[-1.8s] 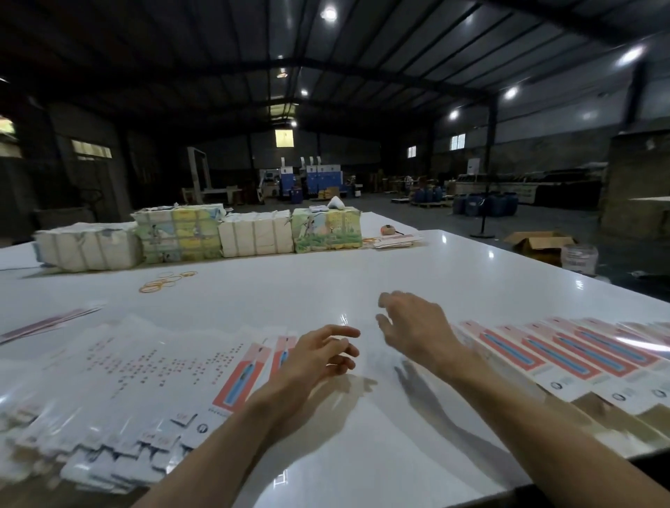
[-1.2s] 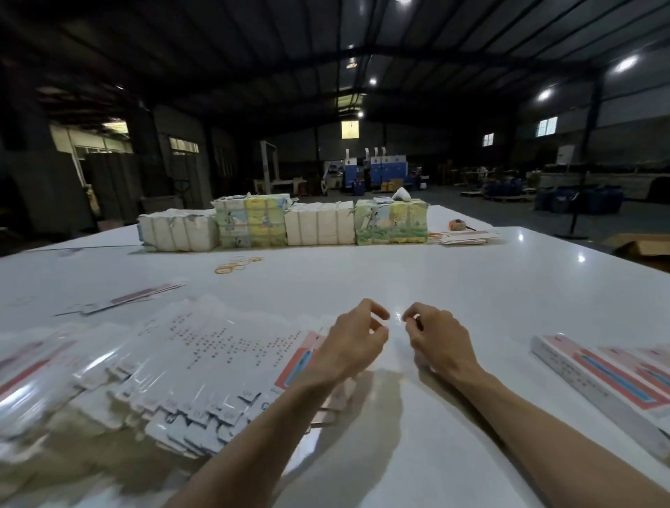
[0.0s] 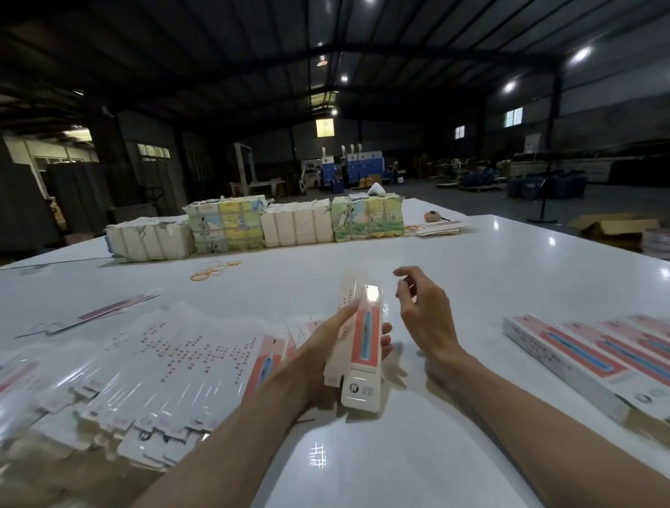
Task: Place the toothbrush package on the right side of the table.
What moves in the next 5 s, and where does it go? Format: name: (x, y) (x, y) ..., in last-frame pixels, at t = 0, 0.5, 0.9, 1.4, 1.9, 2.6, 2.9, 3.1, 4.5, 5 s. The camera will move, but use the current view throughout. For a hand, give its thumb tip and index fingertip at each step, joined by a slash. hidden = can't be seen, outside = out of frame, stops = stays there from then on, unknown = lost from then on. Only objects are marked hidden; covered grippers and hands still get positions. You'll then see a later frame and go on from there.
white and red toothbrush package: (359, 340) (363, 344) (361, 351) (364, 348) (345, 336) (357, 334) (350, 342) (353, 346) (357, 359) (357, 358)
left hand: (361, 300)/(376, 317) (345, 298)/(378, 321) (349, 297)/(388, 332) (356, 293)/(393, 332) (344, 297)/(362, 317) (393, 318)/(338, 257) (382, 325)/(341, 268) (384, 324)/(345, 274) (389, 339)/(360, 280) (387, 335)/(354, 280)
right hand: (399, 282)/(395, 273) (371, 290)/(366, 278) (372, 278)/(369, 285) (380, 279)/(375, 286) (361, 283)/(366, 270) (361, 283)/(366, 252) (356, 289)/(354, 273) (365, 278)/(362, 272) (380, 282)/(367, 280) (376, 286)/(368, 285)

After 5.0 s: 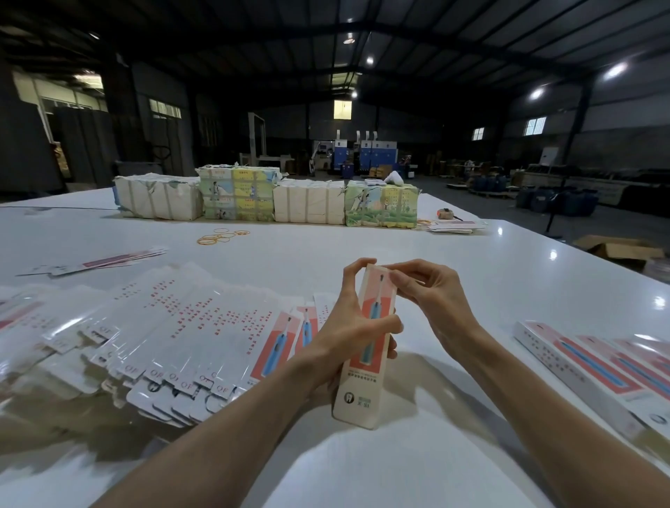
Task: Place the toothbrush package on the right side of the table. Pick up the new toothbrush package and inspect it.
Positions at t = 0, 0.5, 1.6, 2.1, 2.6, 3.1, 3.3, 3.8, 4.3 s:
white and red toothbrush package: (367, 341) (377, 327) (581, 367) stops
white and red toothbrush package: (268, 352) (268, 352) (268, 352) (268, 352) (268, 352) (278, 365) (276, 357) (365, 320) (374, 333)
left hand: (401, 322)/(375, 263) (357, 267)/(345, 264) (388, 324)/(409, 325) (358, 317)/(363, 307) (316, 336)/(288, 292) (295, 341)/(258, 317) (293, 335)/(253, 298) (359, 265)/(368, 288) (353, 270)/(377, 300)
right hand: (396, 273)/(387, 270) (377, 274)/(377, 269) (565, 364)/(564, 345) (415, 286)/(417, 291) (412, 299)/(406, 301) (413, 295)/(407, 299) (412, 297)/(404, 301) (406, 289)/(399, 286) (378, 269)/(375, 251)

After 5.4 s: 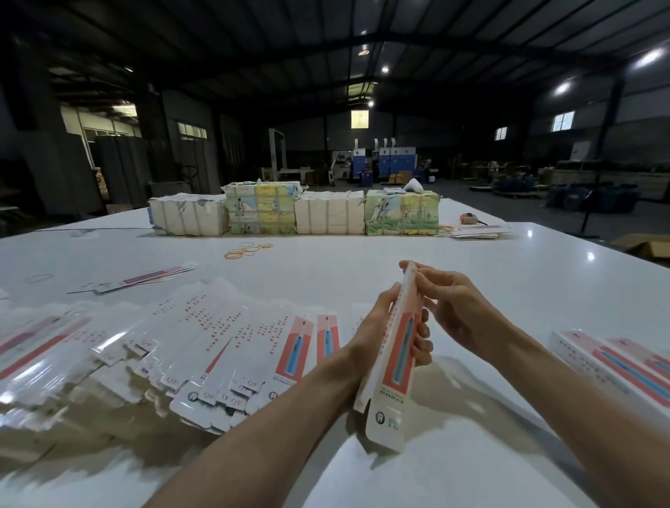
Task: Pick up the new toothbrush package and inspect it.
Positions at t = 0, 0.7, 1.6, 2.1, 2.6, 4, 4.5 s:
white and red toothbrush package: (396, 354) (398, 340) (384, 346) (395, 352) (398, 354) (391, 354) (399, 313)
left hand: (402, 286)/(425, 323) (369, 276)/(375, 276) (419, 315)/(388, 268) (433, 325)/(404, 276) (432, 333)/(399, 274) (421, 316)/(389, 280) (377, 278)/(390, 288)
right hand: (415, 281)/(399, 287) (404, 278)/(405, 261) (407, 276)/(396, 274) (428, 279)/(409, 271) (421, 279)/(412, 278) (406, 291)/(399, 286) (385, 328)/(391, 299)

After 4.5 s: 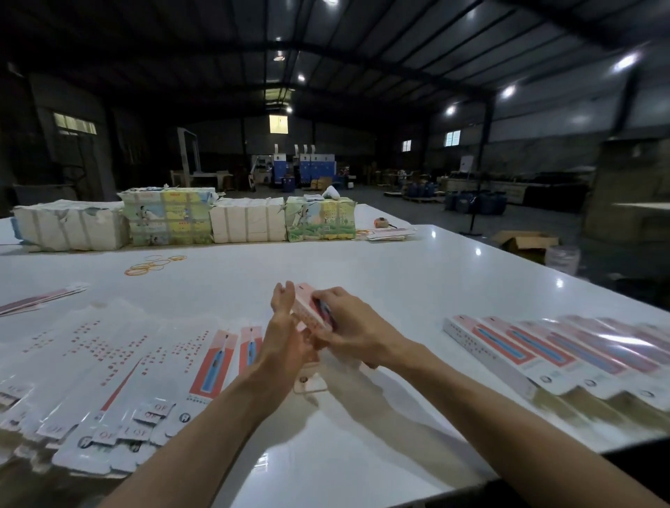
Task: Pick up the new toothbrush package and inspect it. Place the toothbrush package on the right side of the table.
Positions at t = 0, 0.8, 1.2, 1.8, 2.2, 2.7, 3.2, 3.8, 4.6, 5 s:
white and red toothbrush package: (317, 316) (488, 340) (494, 339) stops
white and red toothbrush package: (206, 370) (206, 370) (206, 370) (206, 370) (206, 370) (206, 370) (239, 337) (325, 344) (330, 349) (331, 345)
left hand: (295, 284)/(310, 293) (336, 335)/(352, 331) (336, 336)/(349, 334) (272, 352)/(232, 338) (240, 358)/(198, 331) (234, 348)/(215, 289) (269, 319)/(255, 311) (300, 292)/(338, 308) (317, 289)/(355, 319) (327, 287)/(349, 320)
right hand: (305, 332)/(311, 304) (474, 343)/(473, 318) (355, 305)/(354, 315) (363, 310)/(353, 311) (362, 312)/(352, 315) (361, 315)/(348, 318) (359, 314)/(347, 317) (355, 289)/(349, 279) (345, 280)/(339, 289) (345, 276)/(338, 274)

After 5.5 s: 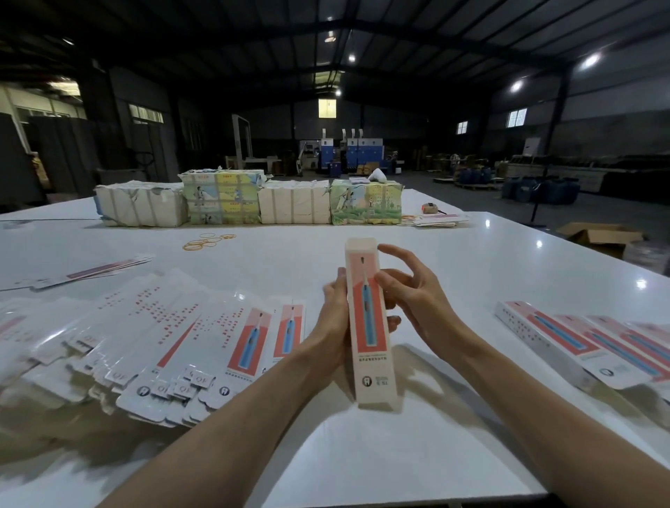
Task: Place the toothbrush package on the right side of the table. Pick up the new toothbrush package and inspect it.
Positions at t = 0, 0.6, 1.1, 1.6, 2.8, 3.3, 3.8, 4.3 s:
white and red toothbrush package: (368, 322) (380, 311) (372, 319) (376, 331) (385, 336) (386, 339) (366, 299) (533, 334)
left hand: (350, 268)/(363, 278) (405, 293)/(356, 235) (403, 304)/(367, 245) (408, 318)/(382, 259) (378, 273)/(367, 256) (378, 276)/(365, 263) (351, 271)/(337, 271) (364, 306)/(363, 309)
right hand: (378, 271)/(380, 248) (385, 264)/(385, 234) (387, 259)/(385, 248) (410, 259)/(394, 249) (393, 259)/(387, 257) (390, 264)/(383, 266) (357, 316)/(361, 285) (519, 334)/(516, 313)

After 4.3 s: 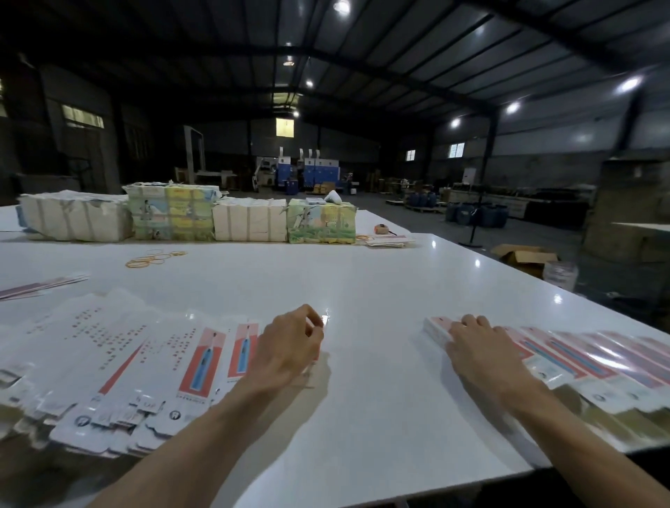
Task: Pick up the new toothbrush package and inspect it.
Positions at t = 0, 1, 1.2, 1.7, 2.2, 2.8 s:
white and red toothbrush package: (466, 344) (498, 351) stops
white and red toothbrush package: (303, 351) (303, 350) (302, 354) (318, 313) (316, 325) (316, 339)
left hand: (320, 323)/(319, 326) (322, 345)/(277, 335) (320, 353)/(282, 352) (322, 302)/(319, 301) (304, 289)/(331, 300) (307, 285)/(337, 312)
right hand: (456, 344)/(453, 325) (349, 315)/(346, 321) (342, 313)/(340, 317) (344, 286)/(337, 292) (333, 286)/(342, 266) (332, 283)/(332, 281)

